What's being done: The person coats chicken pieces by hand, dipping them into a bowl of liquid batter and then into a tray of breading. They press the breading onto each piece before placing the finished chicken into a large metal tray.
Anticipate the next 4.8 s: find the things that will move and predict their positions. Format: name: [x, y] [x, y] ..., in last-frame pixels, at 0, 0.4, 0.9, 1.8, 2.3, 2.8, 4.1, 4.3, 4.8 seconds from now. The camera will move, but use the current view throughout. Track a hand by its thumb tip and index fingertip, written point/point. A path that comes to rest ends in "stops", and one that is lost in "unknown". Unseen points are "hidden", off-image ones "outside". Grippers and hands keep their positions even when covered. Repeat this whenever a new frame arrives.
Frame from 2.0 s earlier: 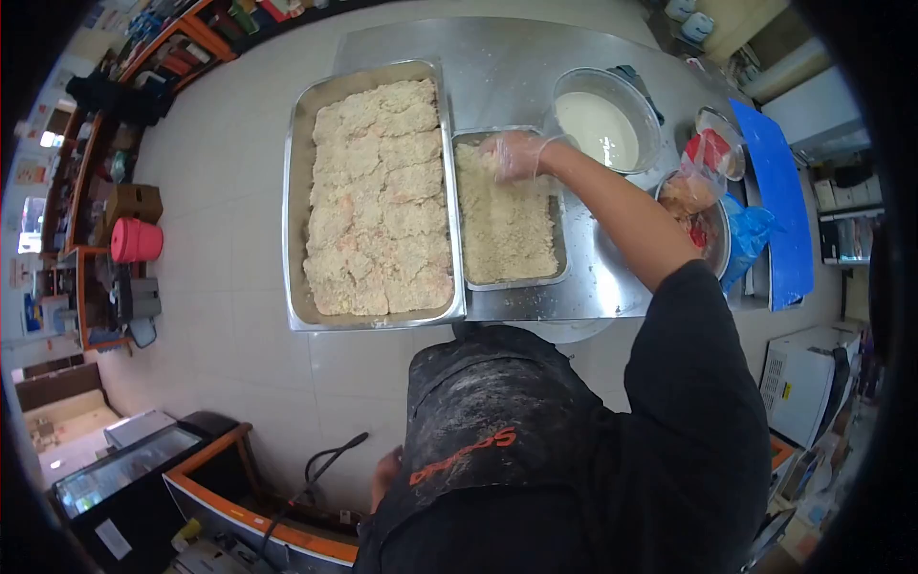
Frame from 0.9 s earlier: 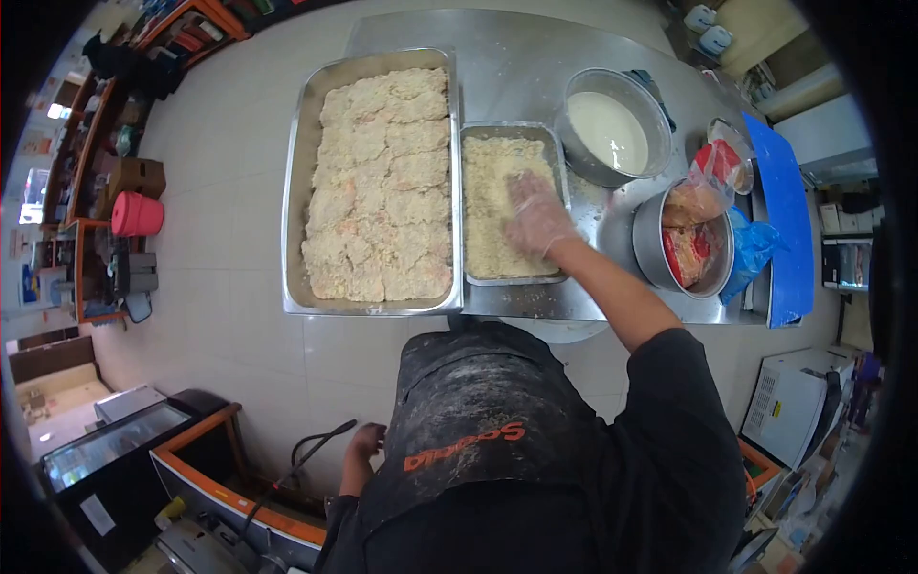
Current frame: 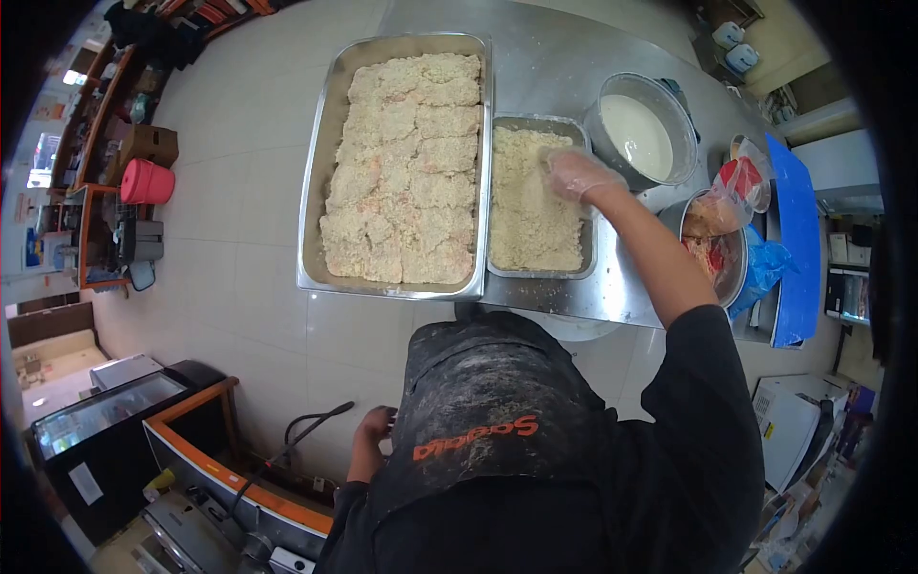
breaded chicken piece: [542, 184] [521, 194] [536, 182] [536, 182] hidden hidden [516, 178] [372, 150] [357, 180]
left hand: [397, 414]/[399, 413] [399, 407]/[401, 403] [395, 404]/[398, 400] [397, 411]/[401, 414] [390, 398]/[396, 396] [386, 408]/[394, 400] [400, 408]/[404, 405] [395, 413]/[400, 411] [412, 443]/[414, 445]
right hand: [550, 181]/[549, 173] [544, 191]/[552, 176] [540, 259]/[549, 228] [529, 231]/[541, 198] [507, 200]/[529, 160] [536, 197]/[532, 187] [521, 163]/[534, 159] [376, 128]/[397, 125] [359, 146]/[373, 129]

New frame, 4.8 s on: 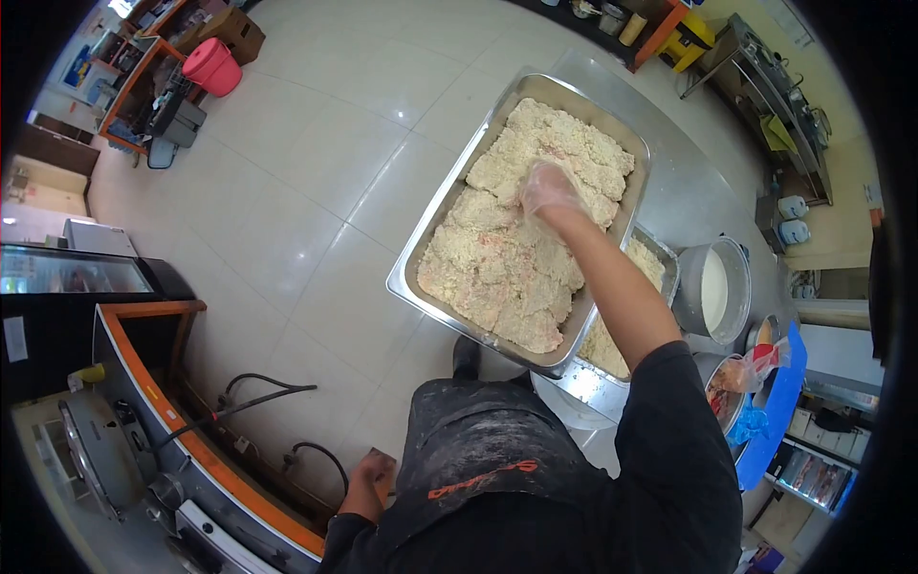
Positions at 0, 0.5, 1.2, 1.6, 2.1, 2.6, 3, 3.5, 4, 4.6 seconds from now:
chicken fillet piece: hidden hidden hidden hidden [724, 419] [751, 424] [756, 419] [705, 411] [706, 410] [702, 404]
red and clear plastic bag: [756, 362] [756, 362] [756, 362] [759, 377] [755, 369] [766, 379] stops
left hand: [391, 463]/[391, 466] [380, 438]/[383, 434] [424, 423]/[425, 419] [477, 438]/[474, 433] [474, 489]/[472, 488] [482, 469]/[480, 456] [499, 451]/[497, 444] [492, 469]/[490, 465] [514, 464]/[508, 463] [500, 464]/[493, 461]
right hand: [518, 181]/[533, 172] [470, 209]/[490, 162] [768, 398]/[767, 395] [742, 388]/[743, 386] [749, 385]/[750, 377] [769, 418]/[768, 404] [755, 424]/[764, 406] [721, 415]/[722, 410] [717, 418]/[720, 410] [713, 410]/[713, 408]

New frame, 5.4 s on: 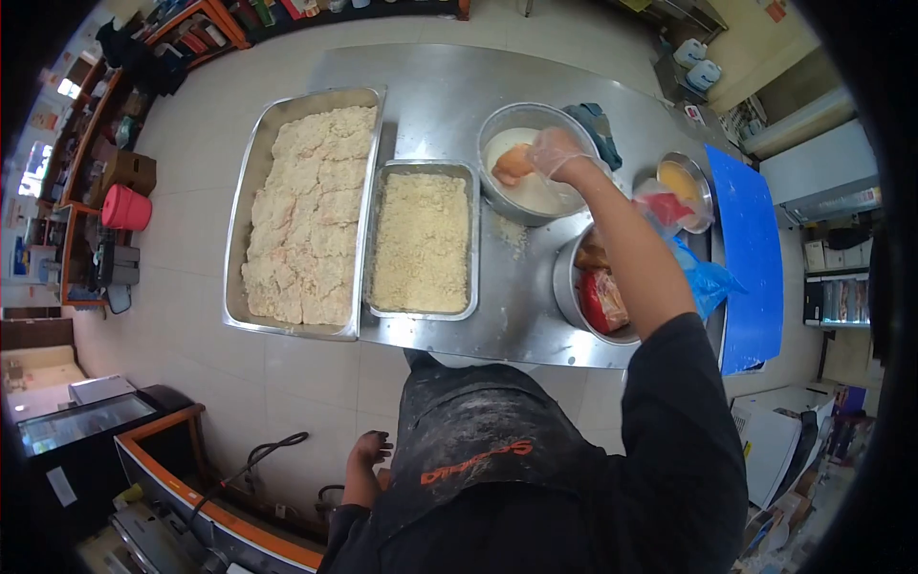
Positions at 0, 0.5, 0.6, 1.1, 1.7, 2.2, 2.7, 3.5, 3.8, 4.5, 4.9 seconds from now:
chicken fillet piece: [514, 164] [532, 153] [525, 154] [535, 146] [542, 165] [432, 233] [406, 262] hidden hidden hidden hidden
left hand: [385, 438]/[390, 437] [360, 445]/[366, 444] [359, 442]/[366, 441] [366, 445]/[371, 446] [351, 436]/[356, 438] [354, 446]/[359, 446] [354, 445]/[359, 439] [337, 442]/[342, 442] [346, 455]/[352, 455] [343, 448]/[350, 447] [322, 445]/[330, 444]
right hand: [532, 157]/[543, 157] [534, 155]/[546, 154] [534, 157]/[542, 157] [547, 137]/[558, 135] [548, 152]/[560, 151] [446, 212]/[454, 204] [411, 293]/[443, 252] [399, 236]/[404, 206] [417, 247]/[409, 217] [382, 243]/[399, 206] [383, 213]/[399, 205]

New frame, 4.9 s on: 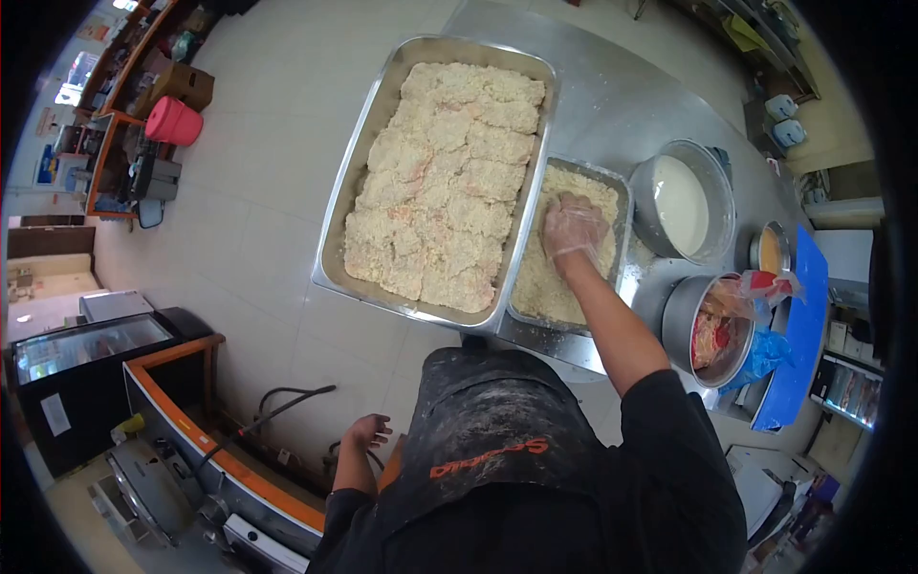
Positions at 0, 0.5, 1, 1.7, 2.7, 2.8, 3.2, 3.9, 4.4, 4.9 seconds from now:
chicken fillet piece: hidden hidden hidden [562, 245] [400, 116] [402, 116] [392, 124] hidden hidden hidden
red and clear plastic bag: [750, 293] [750, 293] [750, 293] [750, 293] [750, 293] [750, 293] [750, 293] [750, 293] [750, 293] [747, 311]
left hand: [384, 421]/[390, 420] [378, 420]/[385, 422] [376, 401]/[381, 403] [383, 406]/[389, 406] [389, 432]/[392, 427] [387, 436]/[389, 434] [400, 440]/[404, 440] [403, 431]/[409, 423] [463, 405]/[462, 403] [475, 464]/[475, 459]
right hand: [551, 208]/[562, 201] [564, 184]/[571, 192] [546, 202]/[558, 197] [581, 250]/[588, 232] [410, 110]/[422, 116] [408, 113]/[423, 119] [394, 152]/[390, 111] [770, 311]/[757, 291] [770, 324]/[769, 320] [725, 332]/[731, 315]

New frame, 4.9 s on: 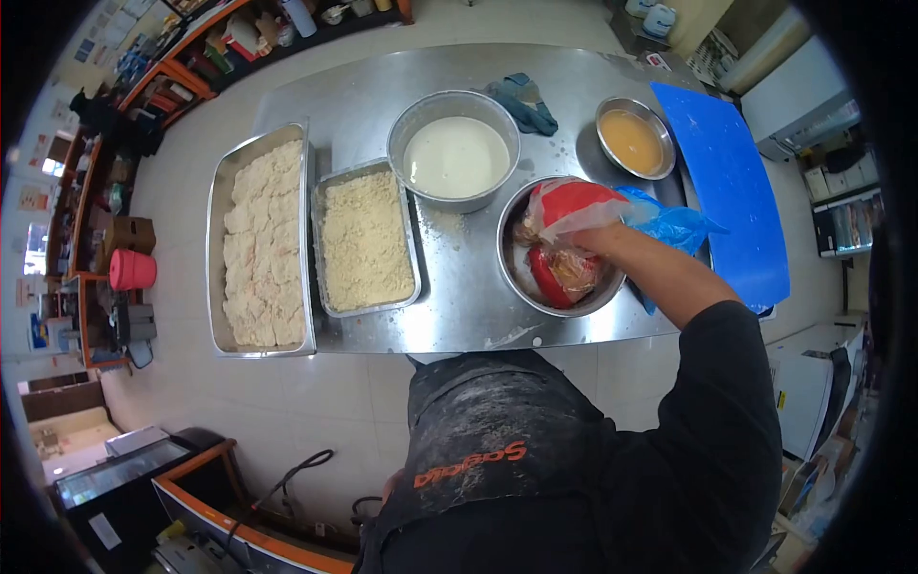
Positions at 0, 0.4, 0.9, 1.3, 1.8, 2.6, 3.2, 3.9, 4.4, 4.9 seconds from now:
red and clear plastic bag: [569, 208] [575, 206] [560, 210] [567, 244] [578, 217] [570, 190] stops
left hand: [412, 474]/[416, 470] [396, 450]/[404, 450] [412, 470]/[414, 462] [411, 467]/[412, 457] [403, 452]/[406, 443] [404, 451]/[414, 446] [417, 468]/[414, 461] [413, 471]/[413, 466] [420, 455]/[421, 451] [419, 469]/[420, 460]
right hand: [548, 246]/[562, 224] [548, 232]/[559, 217] [525, 264]/[529, 245] [549, 272]/[560, 248] [574, 256]/[571, 236] [560, 254]/[560, 254] [566, 279]/[567, 277] [573, 240]/[569, 238] [577, 249]/[591, 243] [581, 250]/[583, 252]

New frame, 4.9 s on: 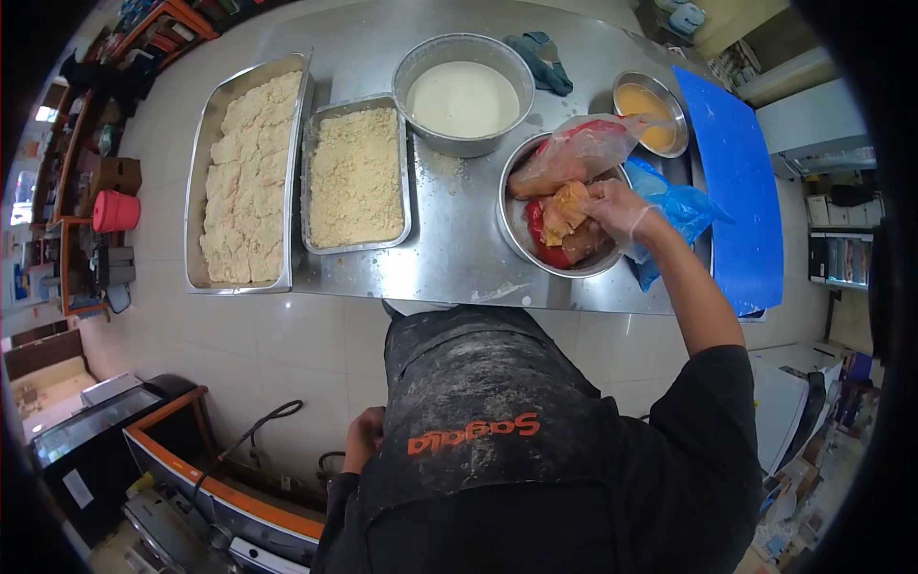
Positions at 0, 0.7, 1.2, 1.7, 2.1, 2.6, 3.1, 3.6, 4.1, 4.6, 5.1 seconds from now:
chicken fillet piece: [565, 210] hidden hidden [571, 219] [574, 213] [573, 217] [561, 186] [434, 82] [458, 96] [436, 71] [427, 77]
left hand: [390, 426]/[392, 416] [400, 417]/[400, 421] [402, 416]/[405, 422] [385, 411]/[386, 415] [367, 417]/[374, 405] [373, 423]/[377, 412] [374, 416]/[379, 417] [351, 397]/[361, 392] [319, 401]/[331, 399] [320, 402]/[331, 397] [325, 415]/[327, 414]
right hand: [586, 209]/[588, 213] [562, 227]/[560, 223] [565, 239]/[565, 229] [588, 216]/[594, 216] [582, 195]/[583, 190] [575, 205]/[576, 198] [597, 153]/[606, 144] [435, 59]/[457, 57] [468, 92]/[492, 91] [433, 69]/[450, 70] [434, 62]/[451, 52]

